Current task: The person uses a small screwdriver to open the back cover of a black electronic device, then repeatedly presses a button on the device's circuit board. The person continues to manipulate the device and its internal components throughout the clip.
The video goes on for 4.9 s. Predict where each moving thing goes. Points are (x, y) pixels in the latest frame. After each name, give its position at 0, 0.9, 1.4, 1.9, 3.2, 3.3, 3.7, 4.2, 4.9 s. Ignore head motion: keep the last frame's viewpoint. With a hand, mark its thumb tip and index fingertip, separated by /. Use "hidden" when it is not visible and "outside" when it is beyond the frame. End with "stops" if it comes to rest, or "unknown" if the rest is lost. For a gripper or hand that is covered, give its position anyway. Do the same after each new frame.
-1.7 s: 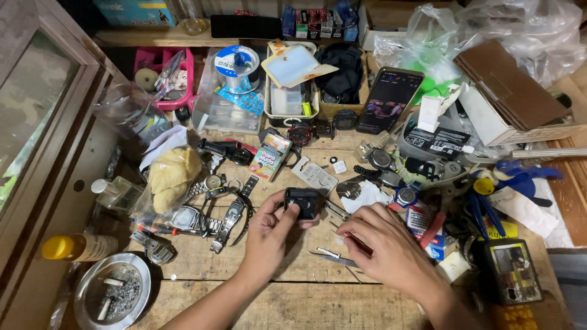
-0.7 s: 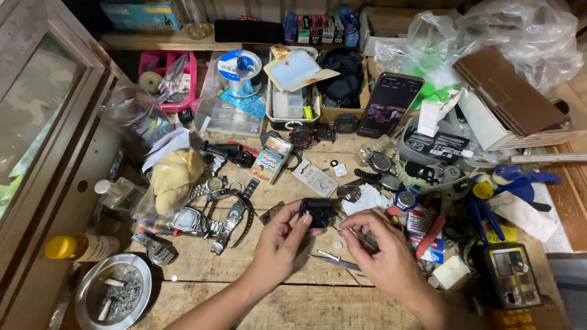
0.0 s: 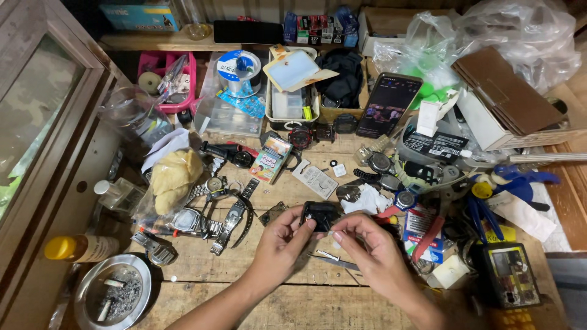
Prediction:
black square clock movement: (320, 215) (324, 219) (326, 220) (322, 217) (302, 203) (303, 204) (317, 216) (318, 217) (325, 223)
small white plastic gear: (337, 245) hidden hidden hidden hidden hidden hidden (347, 222) (329, 226)
left hand: (313, 225)/(321, 213) (319, 230)/(326, 216) (320, 232)/(328, 218) (316, 227)/(322, 214) (298, 213)/(305, 199) (299, 214)/(307, 201) (312, 225)/(318, 212) (313, 225)/(318, 212) (320, 230)/(327, 220)
right hand: (337, 237)/(332, 232) (332, 237)/(328, 233) (332, 236)/(328, 231) (338, 240)/(337, 242) (337, 252)/(333, 248) (336, 249)/(334, 246) (352, 233)/(348, 225) (351, 227)/(345, 217) (335, 233)/(338, 230)

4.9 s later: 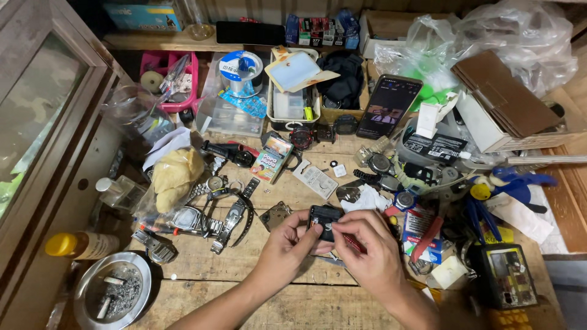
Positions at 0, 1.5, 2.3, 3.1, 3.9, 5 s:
left hand: (320, 229)/(327, 219) (321, 230)/(328, 218) (314, 225)/(323, 213) (311, 223)/(323, 212) stops
right hand: (335, 232)/(338, 230) (328, 235)/(333, 225) (329, 238)/(324, 224) (327, 239)/(322, 222) (331, 236)/(327, 222) (333, 234)/(331, 220)

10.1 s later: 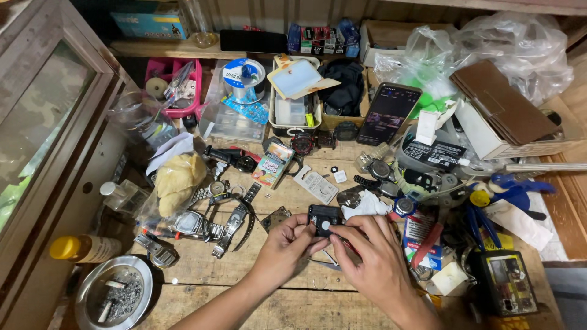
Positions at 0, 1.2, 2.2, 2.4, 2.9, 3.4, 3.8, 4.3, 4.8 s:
black square clock movement: (325, 220) (325, 221) (327, 221) (325, 220) (327, 221) (325, 219) (327, 221) (322, 217) (303, 204)
small white plastic gear: (326, 225) (326, 225) (325, 224) (325, 224) (325, 224) (326, 224) (325, 223) (324, 221) (307, 208)
left hand: (314, 227)/(323, 223) (315, 228)/(322, 223) (317, 232)/(325, 224) (315, 228)/(324, 221) (315, 230)/(324, 223) (314, 228)/(321, 222) (316, 230)/(325, 223) (312, 226)/(319, 221) (296, 216)/(300, 205)

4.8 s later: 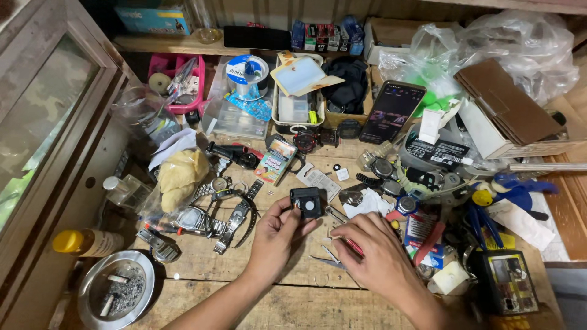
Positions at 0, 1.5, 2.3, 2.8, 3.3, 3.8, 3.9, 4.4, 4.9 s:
black square clock movement: (305, 202) (297, 197) (303, 200) (308, 203) (322, 217) (333, 228) (332, 228) (330, 223) (319, 212)
small white plastic gear: (309, 205) (302, 200) (307, 204) (312, 207) (326, 221) (335, 232) (336, 233) (331, 227) (322, 216)
left hand: (298, 213)/(302, 203) (294, 212)/(296, 195) (297, 212)/(300, 197) (302, 217)/(303, 200) (315, 228)/(321, 211) (324, 238)/(332, 220) (324, 239)/(332, 221) (320, 234)/(326, 217) (311, 223)/(314, 214)
right hand: (335, 243)/(335, 236) (334, 244)/(338, 238) (318, 246)/(321, 240) (333, 251)/(337, 251) (351, 233)/(350, 222) (347, 232)/(349, 220) (346, 233)/(349, 220) (352, 228)/(351, 219) (335, 242)/(333, 232)

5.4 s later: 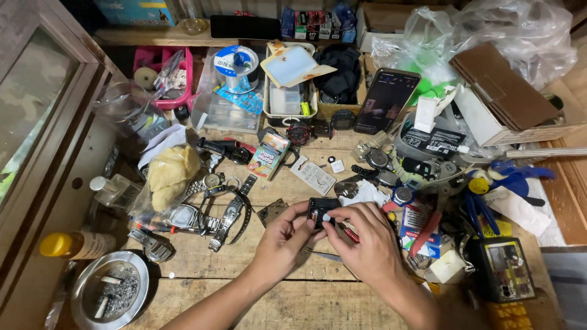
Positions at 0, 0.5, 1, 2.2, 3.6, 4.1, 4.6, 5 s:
black square clock movement: (324, 213) (315, 205) (325, 214) (330, 219) stops
small white plastic gear: (327, 218) (331, 230) hidden hidden hidden hidden hidden hidden
left hand: (312, 224)/(320, 208) (304, 217)/(308, 202) (312, 223)/(324, 209) (318, 227)/(329, 216) stops
right hand: (326, 225)/(332, 214) (332, 239)/(338, 226) (331, 225)/(334, 216) (332, 231)/(330, 220) (332, 234)/(330, 221) (331, 236)/(331, 219) (333, 236)/(331, 215) (338, 231)/(335, 210)

